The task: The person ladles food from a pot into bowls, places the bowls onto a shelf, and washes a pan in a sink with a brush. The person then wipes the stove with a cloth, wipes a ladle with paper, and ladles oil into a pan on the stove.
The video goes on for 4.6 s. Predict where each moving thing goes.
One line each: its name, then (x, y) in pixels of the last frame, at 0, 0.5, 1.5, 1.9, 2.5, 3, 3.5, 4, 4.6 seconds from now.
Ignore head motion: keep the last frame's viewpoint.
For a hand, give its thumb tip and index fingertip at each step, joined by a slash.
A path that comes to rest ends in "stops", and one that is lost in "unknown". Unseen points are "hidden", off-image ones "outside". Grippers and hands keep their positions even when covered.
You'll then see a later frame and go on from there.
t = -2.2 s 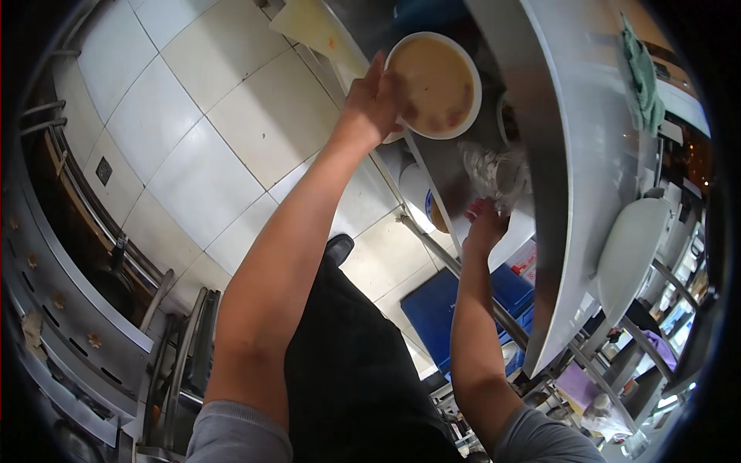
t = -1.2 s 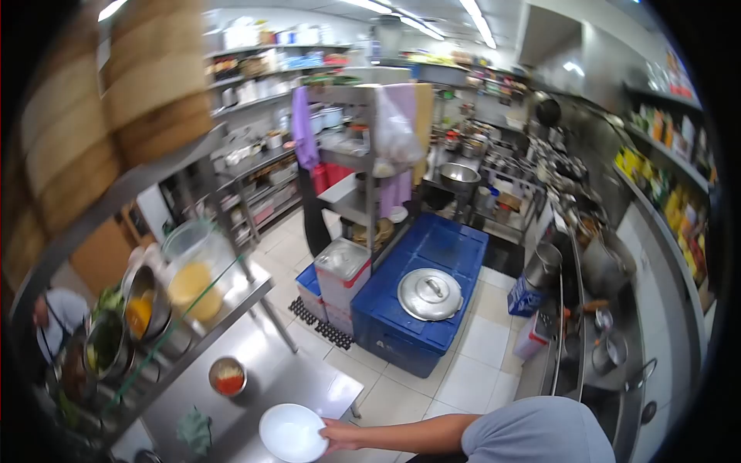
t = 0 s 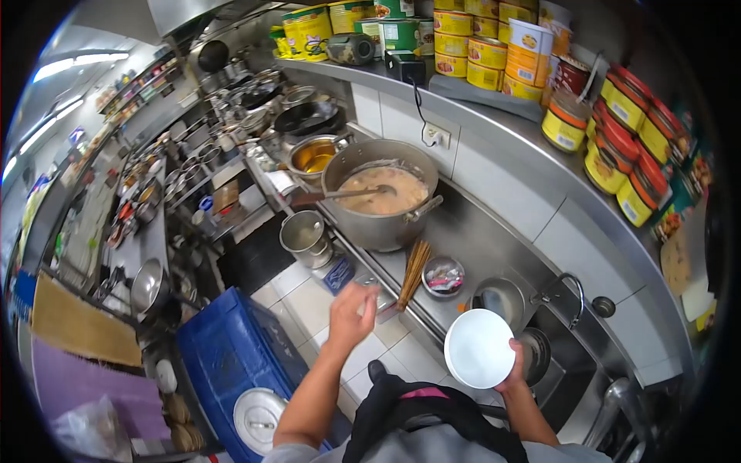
white serving bowl: (479, 348) (488, 309) (472, 278) (469, 275) (472, 273) (454, 208) (401, 175) (401, 180) (415, 193)
steel ladle with dark wooden handle: (347, 193) (348, 171) (338, 185) (331, 183) (340, 189) (334, 184) (321, 159) (332, 194) (318, 175)
left hand: (369, 297)/(373, 287) (306, 179)/(317, 168) (310, 187)/(312, 190) (303, 196)/(307, 184) (314, 199)/(316, 200) (292, 188)/(302, 195) (243, 169)/(263, 177) (261, 249)/(269, 223) (270, 218)/(274, 191)
right hand: (511, 342)/(483, 334) (520, 305)/(498, 297) (502, 274)/(483, 269) (500, 271)/(482, 265) (502, 275)/(484, 267) (483, 214)/(471, 211) (416, 175)/(422, 178) (421, 187)/(426, 182) (441, 204)/(438, 199)

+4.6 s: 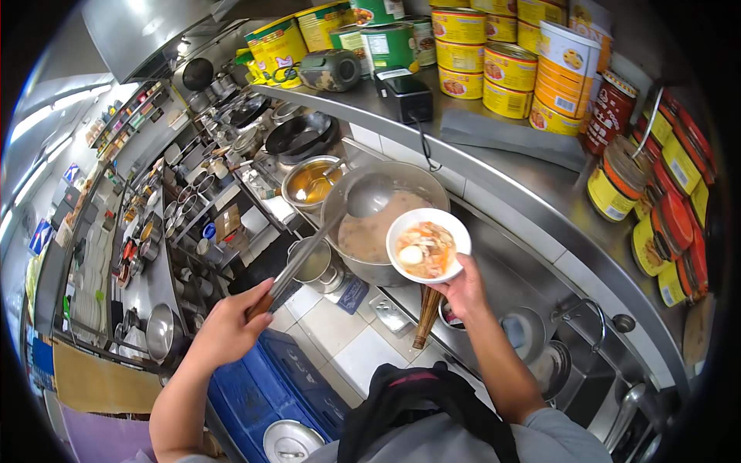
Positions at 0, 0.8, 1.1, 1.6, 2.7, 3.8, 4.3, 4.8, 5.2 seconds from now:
white serving bowl: (427, 245) (497, 314) (495, 311) (490, 311) (454, 260) (393, 223) (400, 219) (430, 221) (466, 228)
steel ladle with dark wooden handle: (313, 245) (351, 220) (361, 243) (358, 236) (331, 243) (323, 252) (321, 236) (317, 237) (349, 248)
left hand: (266, 319)/(264, 282) (304, 260)/(311, 236) (328, 259)/(338, 259) (329, 268)/(334, 264) (286, 278)/(297, 273) (245, 344)/(254, 308) (249, 355)/(246, 310) (270, 288)/(275, 267) (317, 275)/(323, 264)
right hand: (458, 256)/(453, 244) (525, 324)/(509, 310) (524, 321)/(508, 306) (520, 320)/(504, 305) (490, 265)/(478, 255) (418, 225)/(423, 215) (427, 224)/(428, 213) (458, 231)/(456, 220) (496, 240)/(487, 233)

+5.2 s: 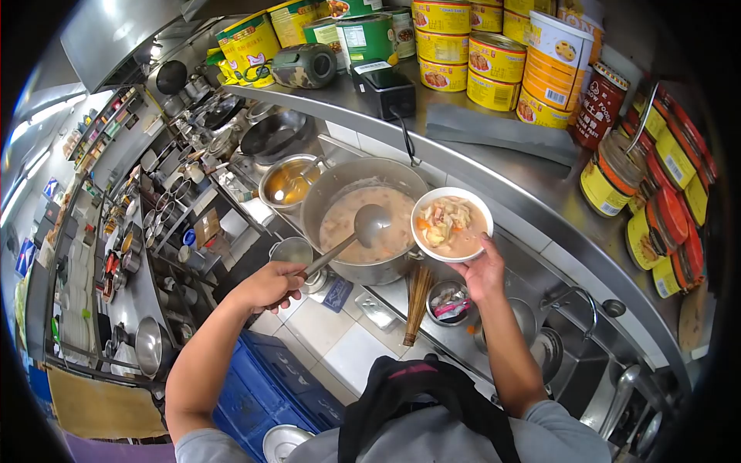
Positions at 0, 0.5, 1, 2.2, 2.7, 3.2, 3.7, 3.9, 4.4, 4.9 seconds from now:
white serving bowl: (452, 225) (449, 228) (412, 228) (391, 223) (406, 282) (377, 379) outside outside outside hidden
steel ladle with dark wooden handle: (332, 252) (320, 254) (293, 235) (273, 233) (320, 235) (315, 281) hidden hidden hidden hidden
left hand: (301, 283)/(306, 270) (286, 274)/(295, 267) (207, 298)/(231, 279) (225, 345)/(217, 308) (293, 269)/(299, 254) (278, 423)/(275, 413) outside outside unknown
right hand: (483, 235)/(474, 228) (481, 237)/(472, 230) (442, 234)/(439, 223) (420, 230)/(419, 217) (443, 290)/(432, 274) (416, 377)/(394, 357) outside outside outside outside

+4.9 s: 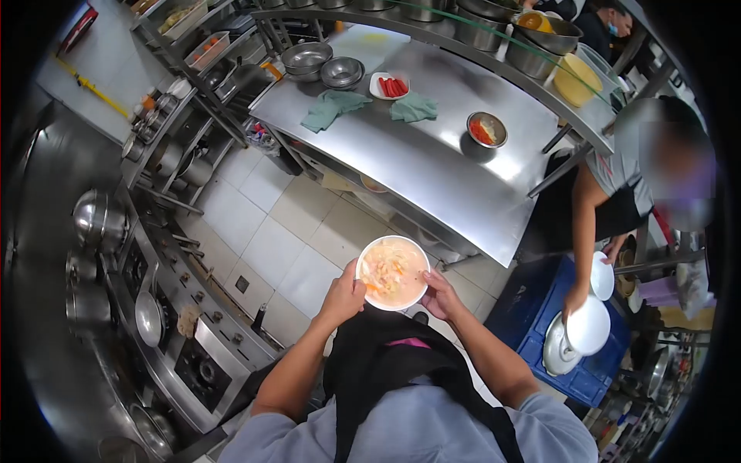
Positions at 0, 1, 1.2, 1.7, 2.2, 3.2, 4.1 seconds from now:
white serving bowl: (393, 273) (390, 217) (398, 213) (402, 208) (413, 206) (425, 206) (425, 206)
crumpled clear plastic bag: hidden hidden hidden (428, 200) (454, 206) (468, 191) (468, 191)
left hand: (360, 284)/(361, 262) (372, 211)/(378, 205) (380, 210)/(385, 203) (384, 205)/(391, 197) (397, 203)/(401, 202) (398, 178)/(400, 174) (322, 154)/(325, 151)
right hand: (425, 272)/(414, 261) (407, 223)/(407, 218) (415, 218)/(413, 214) (428, 207)/(438, 199) (456, 210)/(463, 205) (467, 208)/(476, 200) (431, 248)/(433, 241)

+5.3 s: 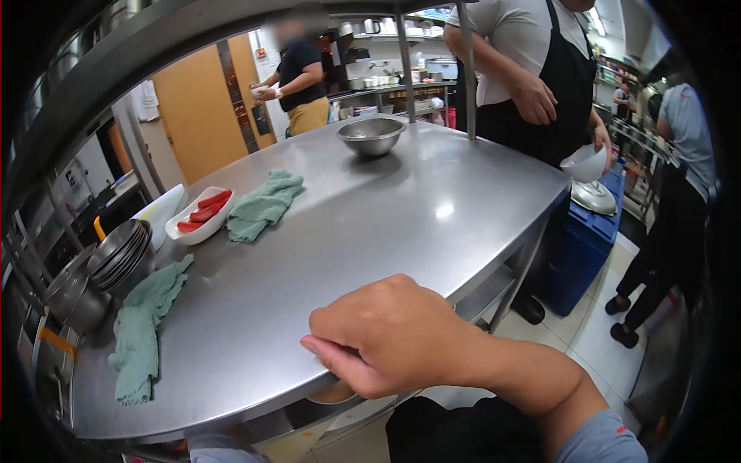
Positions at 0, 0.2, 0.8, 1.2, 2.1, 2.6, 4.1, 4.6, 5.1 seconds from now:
blue paper cup: (321, 367) (321, 367) (321, 367) (321, 367) (321, 367) (321, 367) (321, 367) (267, 379) (239, 394)
left hand: (207, 354)/(203, 347) (208, 354)/(203, 346) (207, 356)/(202, 348) (207, 359)/(202, 350) (178, 350)/(172, 339) (184, 406)/(176, 391) (436, 344)/(439, 325) (283, 372)/(233, 376) (255, 394)/(222, 401)
right hand: (324, 342)/(352, 346) (325, 347)/(352, 348) (327, 347)/(355, 347) (333, 347)/(356, 347) (327, 331)/(363, 328) (350, 335)/(363, 337) (444, 330)/(452, 288) (444, 322)/(453, 282) (469, 327)/(479, 305)

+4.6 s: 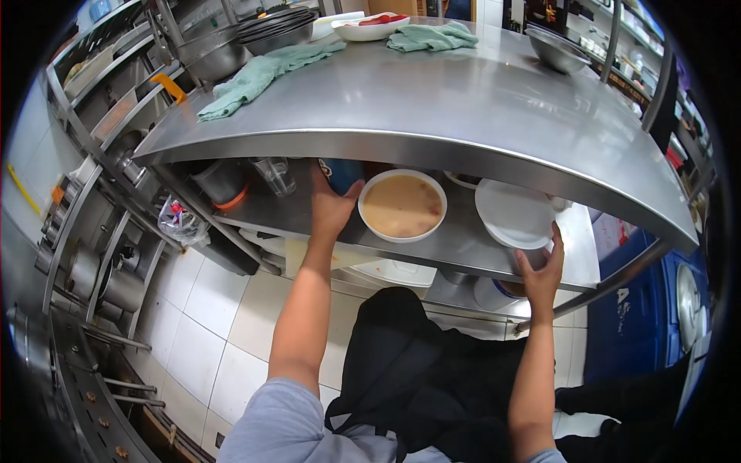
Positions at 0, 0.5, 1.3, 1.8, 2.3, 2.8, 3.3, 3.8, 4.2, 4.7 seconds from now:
white bowl of smooth soup: (402, 205) (402, 205) (379, 192) (379, 189) (377, 213) hidden hidden hidden hidden hidden
blue paper cup: (342, 175) (308, 177) (308, 172) (308, 172) hidden hidden hidden hidden hidden hidden
left hand: (359, 179)/(315, 156) (321, 186)/(288, 173) (320, 199)/(319, 196) (338, 196)/(343, 184) (332, 205)/(327, 194) (352, 365)/(330, 348) outside unknown
right hand: (521, 252)/(554, 224) (535, 277)/(558, 265) (400, 228)/(416, 208) (393, 223)/(411, 204) (401, 237)/(422, 225) (455, 371)/(460, 339) (278, 309)/(284, 299) (121, 330)/(133, 328) (129, 339)/(135, 339) (91, 377)/(97, 377)

